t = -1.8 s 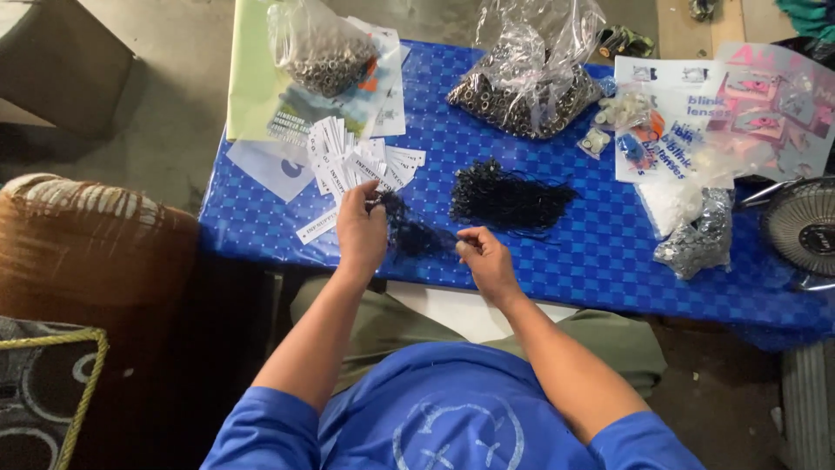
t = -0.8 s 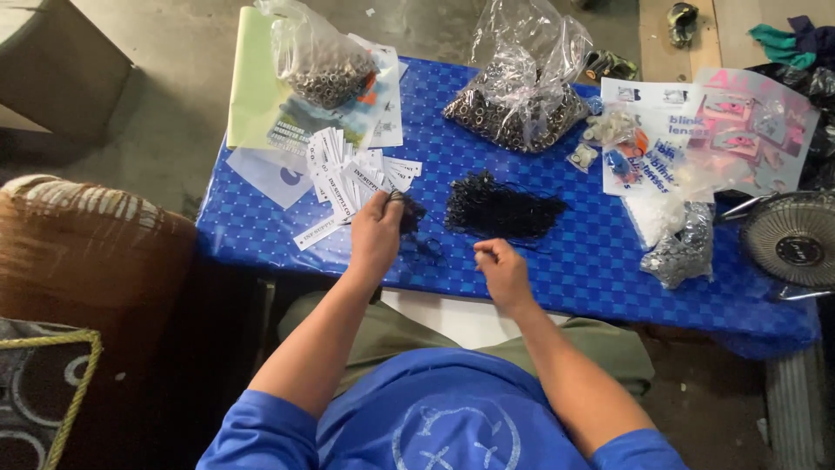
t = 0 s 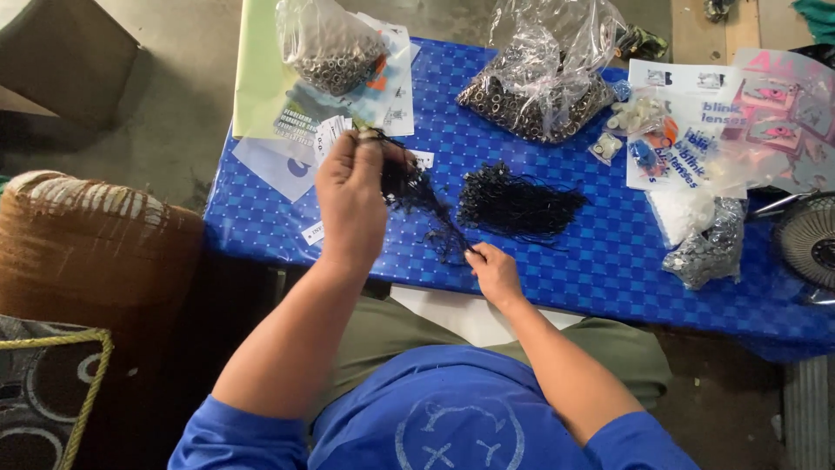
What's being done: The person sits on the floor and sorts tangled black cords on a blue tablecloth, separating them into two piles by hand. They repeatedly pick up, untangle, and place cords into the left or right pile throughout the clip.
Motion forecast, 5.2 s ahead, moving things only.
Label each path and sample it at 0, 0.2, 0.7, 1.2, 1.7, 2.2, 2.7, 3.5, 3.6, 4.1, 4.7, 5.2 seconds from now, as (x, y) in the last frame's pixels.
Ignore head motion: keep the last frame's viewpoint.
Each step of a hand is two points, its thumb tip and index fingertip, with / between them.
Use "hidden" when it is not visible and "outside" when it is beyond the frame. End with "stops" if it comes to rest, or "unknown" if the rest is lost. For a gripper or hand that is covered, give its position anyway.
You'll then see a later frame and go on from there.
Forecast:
tangled bunch of black cords: (410, 187) (399, 183) (373, 177) (378, 172) (409, 233) (383, 229) (385, 238) stops
single black cord: hidden hidden hidden hidden hidden hidden hidden (497, 246) (494, 240) (474, 243) (492, 274) (484, 262)
left hand: (365, 136)/(388, 151) (359, 128)/(374, 144) (325, 125)/(342, 135) (353, 91)/(357, 112) (414, 252)/(410, 239) (429, 267)/(415, 231) (490, 302)/(489, 265) (492, 251)/(496, 247) (489, 245)/(493, 238) (444, 217)/(445, 213) (492, 279)/(491, 273) (448, 252)/(449, 254)
right hand: (467, 254)/(467, 258) (479, 262)/(479, 264) (507, 265)/(506, 262) (526, 268)/(526, 266) (530, 271)/(528, 267) (499, 249)/(493, 243) (537, 259)/(532, 251) (503, 249)/(504, 226) (489, 259)/(485, 232) (512, 264)/(504, 262) (499, 282)/(500, 292) (523, 275)/(518, 276)

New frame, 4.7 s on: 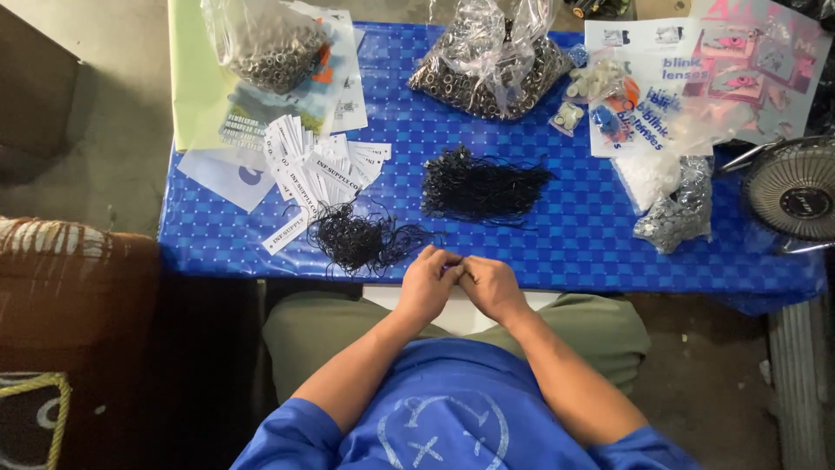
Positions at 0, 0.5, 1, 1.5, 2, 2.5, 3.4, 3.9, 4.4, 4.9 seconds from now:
single black cord: (459, 264) (451, 251) (472, 221) hidden hidden hidden hidden hidden hidden hidden
single black cord: hidden hidden hidden hidden hidden hidden (464, 234) (468, 229) (445, 230) (458, 249)
left hand: (460, 269)/(459, 262) (412, 245)/(415, 248) (429, 215)/(423, 216) (427, 242)/(426, 216) (427, 246)/(423, 220) (431, 231)/(428, 209) (463, 246)/(463, 225) (466, 242)/(467, 236) (406, 190)/(404, 190) (405, 241)/(405, 240)
right hand: (466, 271)/(468, 281) (492, 260)/(488, 262) (520, 229)/(518, 230) (468, 239)/(463, 230) (468, 214)/(474, 229) (472, 211)/(478, 222) (464, 237)/(468, 238) (470, 231)/(463, 213) (479, 251)/(475, 255) (511, 258)/(506, 255)

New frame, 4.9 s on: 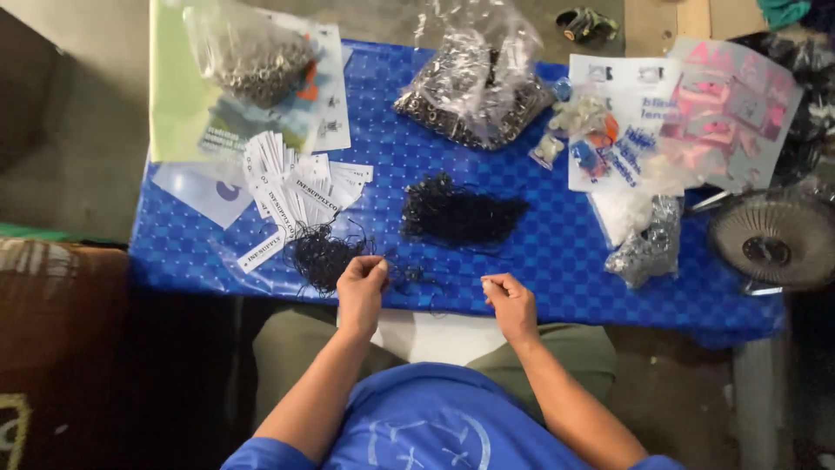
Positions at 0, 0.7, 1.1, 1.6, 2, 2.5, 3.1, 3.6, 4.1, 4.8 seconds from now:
single black cord: (434, 274) (449, 285) (452, 238) hidden hidden hidden hidden hidden hidden hidden
single black cord: hidden hidden hidden hidden hidden (418, 262) (416, 266) (428, 269) (443, 266) hidden
left hand: (383, 266)/(383, 264) (404, 289)/(395, 291) (397, 229)/(394, 220) (419, 267)/(416, 269) (365, 264)/(358, 264) (410, 257)/(400, 256) (369, 254)/(368, 256) (363, 264)/(366, 259) (388, 278)/(384, 275) (371, 270)/(365, 261)
right hand: (487, 285)/(482, 281) (499, 295)/(495, 292) (500, 242)/(504, 226) (462, 289)/(458, 280) (462, 285)/(460, 278) (426, 273)/(419, 274) (462, 276)/(459, 277) (487, 283)/(484, 283) (502, 285)/(500, 278) (499, 288)/(501, 276)

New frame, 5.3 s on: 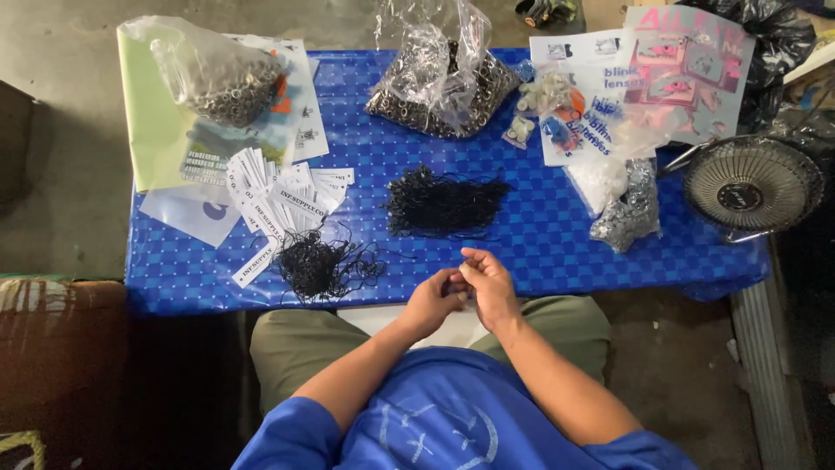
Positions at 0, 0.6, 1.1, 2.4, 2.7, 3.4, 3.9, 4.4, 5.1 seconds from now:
single black cord: (458, 273) (451, 282) (443, 228) hidden hidden hidden hidden hidden hidden
single black cord: hidden hidden hidden hidden hidden (397, 254) (411, 267) (412, 262) (413, 256)
left hand: (471, 301)/(466, 274) (448, 293)/(447, 290) (400, 230)/(399, 228) (378, 267)/(371, 269) (372, 256)/(362, 259) (379, 240)/(384, 238) (405, 260)/(412, 264) (387, 256)/(381, 258) (377, 240)/(375, 242)
right hand: (463, 270)/(463, 253) (463, 260)/(463, 248) (492, 225)/(491, 214) (423, 294)/(417, 275) (410, 276)/(405, 251) (408, 260)/(406, 270) (413, 276)/(409, 284) (429, 276)/(421, 258) (444, 271)/(447, 272)

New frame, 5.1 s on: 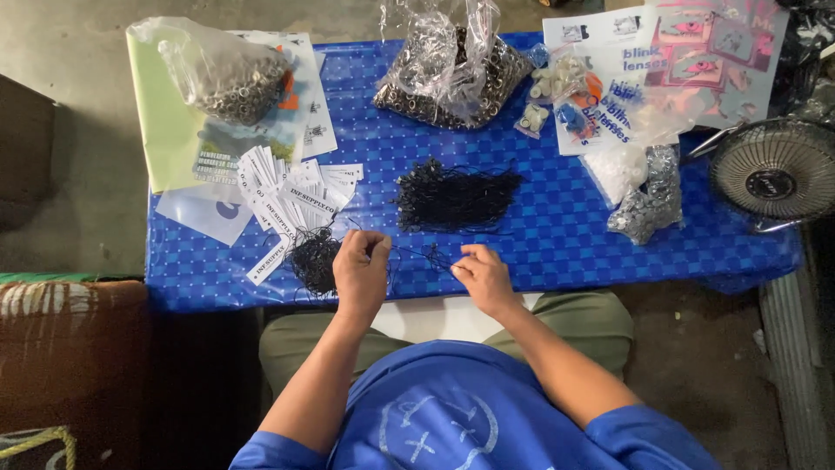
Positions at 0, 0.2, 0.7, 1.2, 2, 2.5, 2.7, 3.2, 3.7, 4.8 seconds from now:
single black cord: (423, 256) (427, 256) (448, 218) hidden hidden hidden hidden hidden hidden hidden
single black cord: hidden hidden hidden hidden (409, 308) (411, 303) (421, 290) hidden hidden (461, 306)
left hand: (386, 242)/(384, 244) (379, 241)/(378, 242) (403, 214)/(403, 212) (433, 247)/(427, 246) (400, 317)/(396, 312) (400, 316)/(399, 317) (408, 301)/(403, 299) (424, 242)/(421, 242) (412, 249)/(410, 248) (382, 221)/(384, 223)
right hand: (455, 269)/(458, 270) (476, 272)/(468, 268) (497, 216)/(495, 208) (486, 263)/(481, 255) (455, 249)/(450, 233) (435, 251)/(430, 226) (451, 257)/(441, 238) (484, 254)/(478, 233) (451, 281)/(447, 287) (466, 248)/(459, 249)

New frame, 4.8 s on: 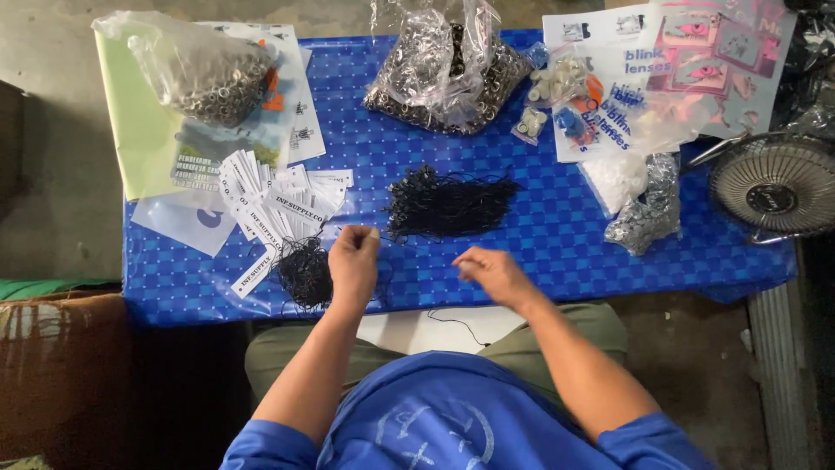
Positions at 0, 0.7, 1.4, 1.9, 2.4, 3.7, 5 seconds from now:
single black cord: (457, 325) (457, 325) (445, 323) (451, 301) (426, 287) (422, 335) (443, 218)
left hand: (375, 238)/(377, 239) (415, 277)/(411, 265) (455, 319)/(443, 317) (419, 308)/(421, 305) (409, 292)/(408, 290) (430, 320)/(425, 327) (399, 224)/(400, 227)
right hand: (463, 266)/(455, 266) (503, 267)/(498, 257) (445, 331)/(438, 317) (487, 279)/(480, 282) (445, 291)/(439, 280) (431, 323)/(406, 304) (485, 230)/(481, 227)

